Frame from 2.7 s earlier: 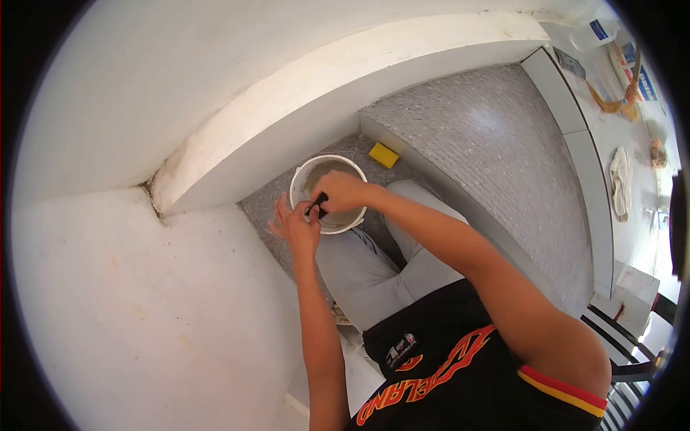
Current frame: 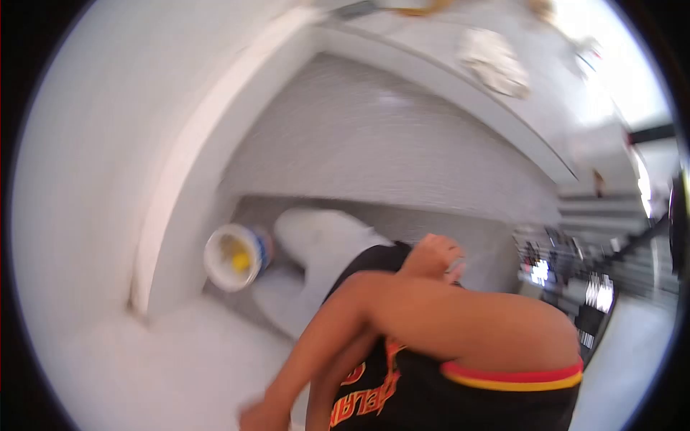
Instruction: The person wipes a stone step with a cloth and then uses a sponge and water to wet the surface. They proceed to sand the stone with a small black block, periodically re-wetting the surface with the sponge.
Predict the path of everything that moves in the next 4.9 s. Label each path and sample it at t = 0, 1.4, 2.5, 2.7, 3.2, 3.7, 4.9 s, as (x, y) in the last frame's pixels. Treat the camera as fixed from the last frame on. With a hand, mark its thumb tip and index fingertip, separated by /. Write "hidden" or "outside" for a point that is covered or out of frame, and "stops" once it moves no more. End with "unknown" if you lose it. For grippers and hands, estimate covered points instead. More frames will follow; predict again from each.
yellow sponge: (239, 261) (231, 242) (418, 187) (493, 200) (272, 149) (389, 131) (398, 86)
left hand: (460, 266)/(459, 255) (280, 311)/(281, 311) (279, 308)/(280, 308) (279, 307)/(280, 306) (279, 307)/(279, 306) (278, 303)/(278, 301) (275, 302)/(276, 301)
right hand: outside (235, 264)/(232, 263) (428, 195)/(422, 185) (490, 205)/(490, 193) (281, 158)/(267, 147) (381, 138)/(385, 126) (400, 85)/(399, 74)

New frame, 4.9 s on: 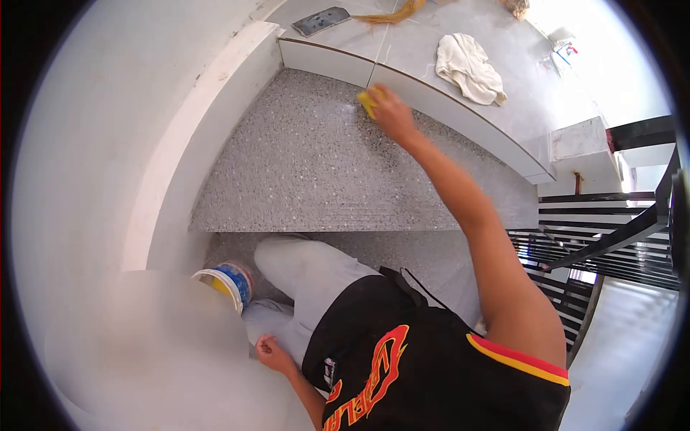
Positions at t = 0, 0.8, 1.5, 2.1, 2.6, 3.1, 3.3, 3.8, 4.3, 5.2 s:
yellow sponge: (369, 102) (404, 115) (412, 208) (257, 248) (217, 303) (222, 303) stops
right hand: (370, 101)/(369, 89) (411, 116)/(406, 107) (418, 219)/(413, 206) (265, 253)/(258, 236) (214, 289)/(209, 280) (216, 306)/(206, 308) (200, 298)/(194, 297) (281, 89)/(279, 84) (218, 294)/(216, 289) (222, 297)/(221, 296)

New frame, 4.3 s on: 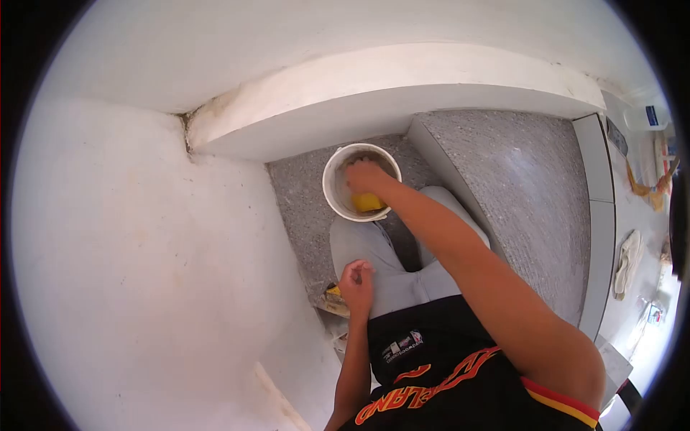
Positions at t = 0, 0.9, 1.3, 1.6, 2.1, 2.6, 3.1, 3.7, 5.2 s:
small black sanding block: hidden hidden (364, 176) (365, 181) (385, 184) (557, 219) (566, 223) (551, 233) (554, 270)
left hand: (367, 262)/(365, 261) (355, 262)/(356, 261) (359, 264)/(361, 263) (357, 261)/(358, 260) (363, 262)/(363, 260) (365, 262)/(364, 259) (360, 259)/(357, 254) (367, 228)/(336, 215) (369, 228)/(339, 216)
right hand: (355, 180)/(354, 173) (358, 186)/(355, 185) (365, 182)/(360, 155) (367, 181)/(360, 165) (383, 188)/(382, 164) (557, 215)/(565, 204) (538, 218)/(558, 205) (513, 252)/(534, 224) (518, 285)/(539, 261)

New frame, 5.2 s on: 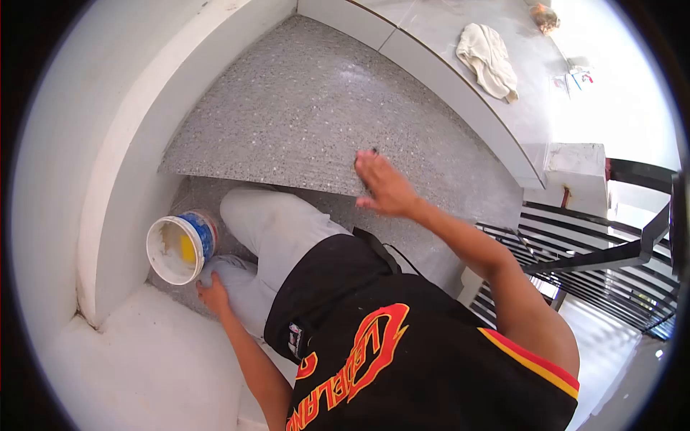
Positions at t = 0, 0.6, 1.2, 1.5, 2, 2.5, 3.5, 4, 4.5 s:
small black sanding block: (370, 156) (405, 132) (428, 104) (326, 68) (336, 96) (335, 88) (383, 57) (409, 76) (379, 74)
left hand: (214, 269)/(195, 279) (213, 271)/(195, 278) (213, 268)/(195, 277) (213, 272)/(197, 280) (318, 150)/(316, 144) (337, 99)/(334, 84) (391, 78)/(397, 69) (398, 85)/(407, 74) (347, 52)/(351, 41)
right hand: (356, 199)/(359, 158) (378, 158)/(397, 125) (386, 95)/(417, 88) (303, 105)/(315, 72) (429, 130)/(440, 116) (441, 137)/(455, 123) stops

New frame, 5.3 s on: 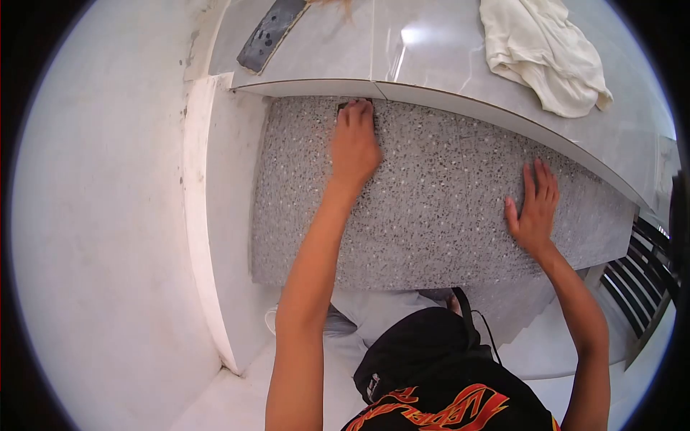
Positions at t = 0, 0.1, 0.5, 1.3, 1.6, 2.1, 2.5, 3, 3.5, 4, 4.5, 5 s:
small black sanding block: (355, 110) (324, 109) (403, 124) (434, 131) (450, 138) (431, 128) (434, 139) (465, 247) (447, 284) (410, 292) (456, 282) (426, 271)
left hand: (366, 127)/(369, 101) (337, 120)/(330, 96) (420, 146)/(425, 124) (467, 163)/(473, 141) (449, 150)/(452, 126) (444, 152)/(452, 126) (442, 151)/(440, 126) (475, 259)/(478, 236) (301, 338)/(297, 329) (328, 334)/(316, 337) stops

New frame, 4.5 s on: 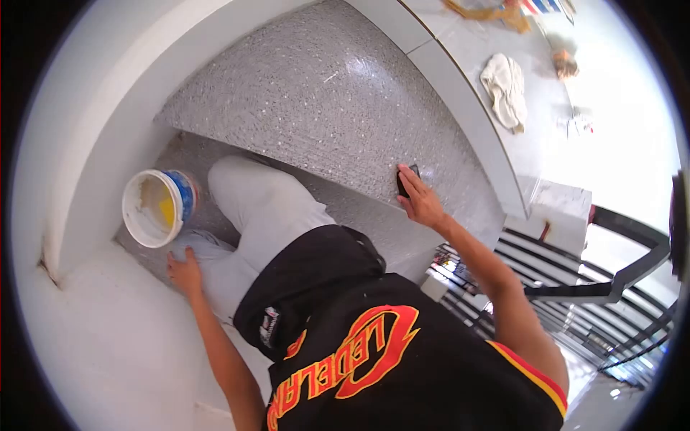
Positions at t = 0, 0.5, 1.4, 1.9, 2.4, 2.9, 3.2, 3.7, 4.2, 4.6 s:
small black sanding block: (408, 179) (392, 157) (388, 153) (370, 183) (392, 171) (405, 161) (392, 159) (391, 156) (397, 168) (402, 177)
right hand: (397, 195)/(397, 169) (383, 184)/(374, 162) (392, 192)/(379, 168) (378, 199)/(372, 185) (381, 207)/(383, 176) (378, 186)/(384, 152) (384, 191)/(381, 161) (372, 185)/(375, 154) unknown

